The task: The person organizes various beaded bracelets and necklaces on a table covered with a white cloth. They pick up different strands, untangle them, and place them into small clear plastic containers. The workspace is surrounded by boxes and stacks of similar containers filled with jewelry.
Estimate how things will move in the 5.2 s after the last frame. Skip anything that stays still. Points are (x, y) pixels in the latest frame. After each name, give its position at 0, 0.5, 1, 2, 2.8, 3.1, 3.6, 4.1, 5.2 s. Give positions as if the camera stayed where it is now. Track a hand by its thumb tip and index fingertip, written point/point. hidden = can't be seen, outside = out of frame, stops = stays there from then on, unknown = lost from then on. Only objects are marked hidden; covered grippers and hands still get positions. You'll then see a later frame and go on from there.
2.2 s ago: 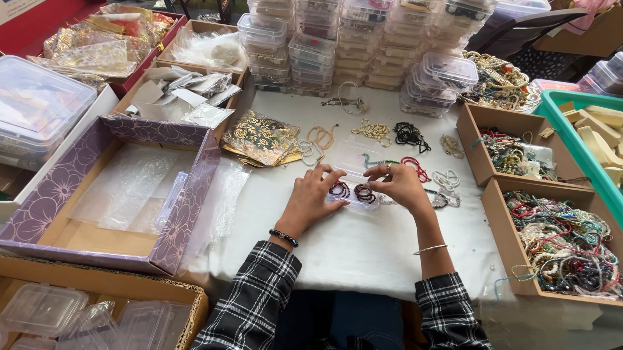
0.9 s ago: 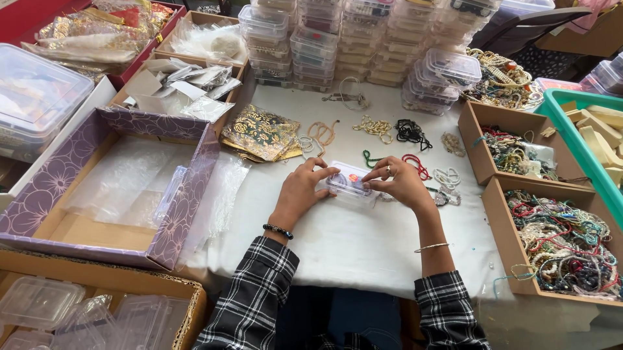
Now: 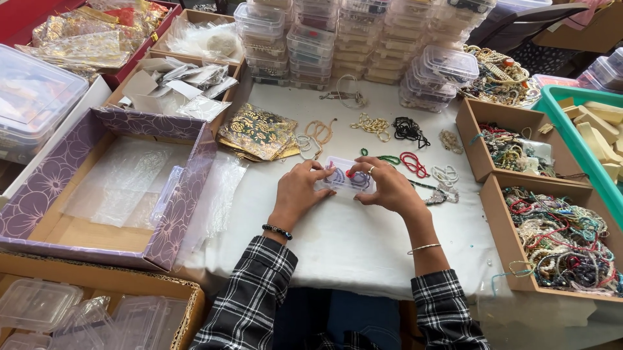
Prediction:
small clear plastic box with dark red beads: (349, 177) (334, 89) (303, 13) (313, 23) stops
peach bead strand: (319, 133) (319, 133) (319, 133) (340, 149) (346, 172) (343, 171) (341, 159) (352, 150) (339, 178)
left hand: (333, 193)/(334, 171) (329, 177)/(314, 162) (325, 169)/(321, 170) (316, 173)/(308, 155) (338, 183)/(341, 165) (333, 177)/(331, 174) (290, 136)/(296, 138) (250, 130)/(257, 126) (336, 160)/(337, 155)
right hand: (358, 202)/(352, 176) (345, 116)/(345, 91) (318, 42)/(319, 23) (360, 152)/(357, 151) (364, 155)/(358, 156) (362, 171)/(360, 164) (439, 135)/(440, 135) (466, 149)/(462, 149) (344, 160)/(344, 156)

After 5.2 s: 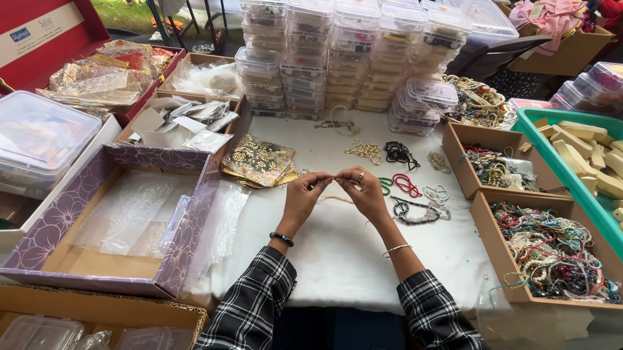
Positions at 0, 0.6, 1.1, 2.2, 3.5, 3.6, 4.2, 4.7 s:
right hand: (338, 181)/(337, 177) (338, 182)/(338, 176) (339, 179)/(342, 183) (339, 176)/(340, 189) (337, 185)/(341, 181) (337, 185)/(342, 182) (337, 182)/(338, 184) (342, 182)/(339, 175)

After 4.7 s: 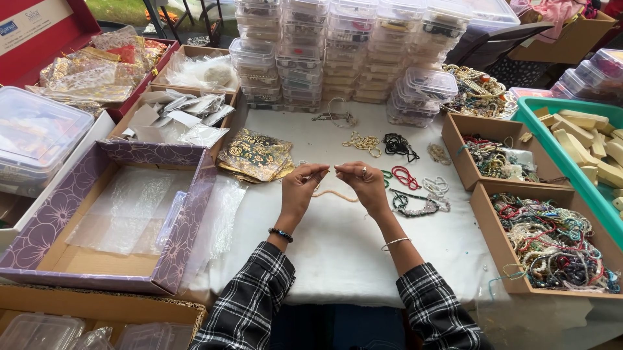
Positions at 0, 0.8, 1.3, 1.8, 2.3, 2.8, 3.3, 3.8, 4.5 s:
left hand: (326, 172)/(328, 166) (326, 171)/(320, 157) (326, 171)/(321, 160) (324, 170)/(313, 169) (326, 172)/(313, 174) (325, 171)/(312, 176) (326, 172)/(313, 177) (331, 178)/(322, 178) (328, 169)/(333, 174)

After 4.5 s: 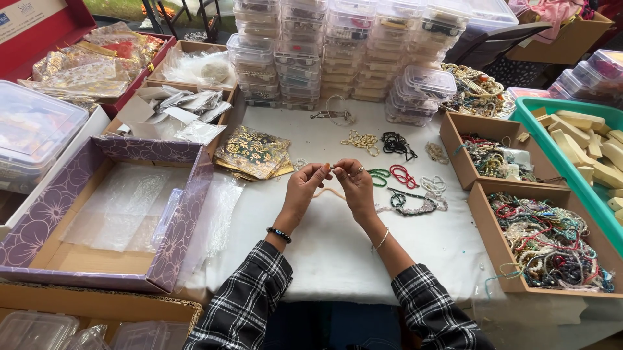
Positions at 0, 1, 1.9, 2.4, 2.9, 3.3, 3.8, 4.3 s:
peach bead strand: (329, 190) (330, 188) (329, 189) (329, 189) (328, 189) (328, 189) (343, 180) (340, 185)
left hand: (327, 166)/(331, 172) (327, 167)/(332, 174) (328, 170)/(324, 161) (326, 169)/(328, 168) (325, 166)/(329, 168) (326, 170)/(327, 170) (305, 161)/(315, 182) (307, 163)/(341, 190)
right hand: (337, 168)/(337, 167) (334, 167)/(335, 169) (334, 168)/(332, 168) (334, 172)/(334, 167) (332, 171)/(332, 169) (330, 171)/(331, 171) (379, 150)/(371, 158) (342, 167)/(342, 170)

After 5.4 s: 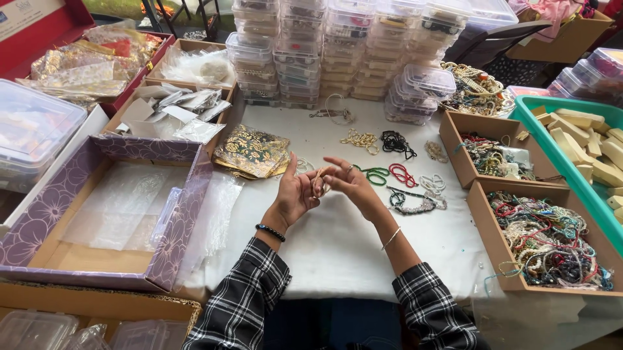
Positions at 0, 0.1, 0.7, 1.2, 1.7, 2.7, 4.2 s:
peach bead strand: (319, 184) (319, 186) (347, 178) (342, 175) stops
white bead strand: (304, 166) (304, 166) (305, 175) (317, 177) (300, 162) (334, 182) (299, 173)
left hand: (290, 152)/(333, 172) (298, 154)/(333, 177) (305, 174)/(303, 168) (320, 181)/(316, 179) (257, 150)/(256, 130) (307, 161)/(329, 158) (305, 189)/(315, 172)
right hand: (329, 175)/(327, 158) (325, 181)/(319, 162) (351, 168)/(348, 160) (341, 178)/(340, 157) (330, 173)/(327, 177) (344, 169)/(336, 174) (427, 186)/(432, 177)

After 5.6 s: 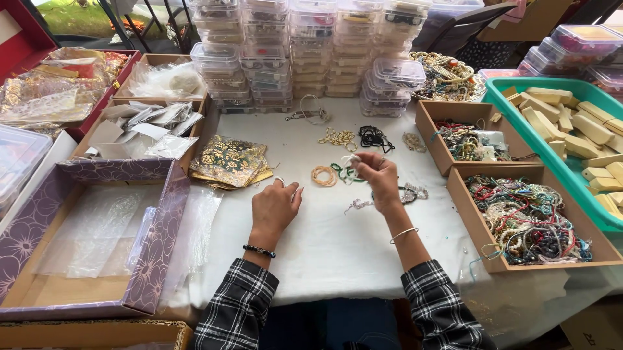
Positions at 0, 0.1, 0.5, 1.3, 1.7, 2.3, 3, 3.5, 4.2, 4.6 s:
white bead strand: (351, 166) (343, 171) (337, 173) (328, 169) (328, 174) (330, 204) (326, 184) (315, 183) (322, 199) (321, 200)
left hand: (300, 190)/(296, 185) (300, 193)/(295, 184) (309, 189)/(299, 175) (287, 164)/(296, 167) (284, 167)/(292, 182) (322, 187)/(333, 180) (277, 164)/(307, 157) (275, 164)/(308, 171) (306, 177)/(324, 204) (319, 183)/(327, 201)
right hand: (356, 163)/(355, 156) (351, 166)/(349, 159) (344, 170)/(341, 163) (368, 154)/(364, 157) (376, 152)/(372, 158) (337, 178)/(334, 180) (358, 161)/(356, 171) (335, 188)/(334, 181) (333, 189)/(332, 182) (330, 197)/(329, 192)

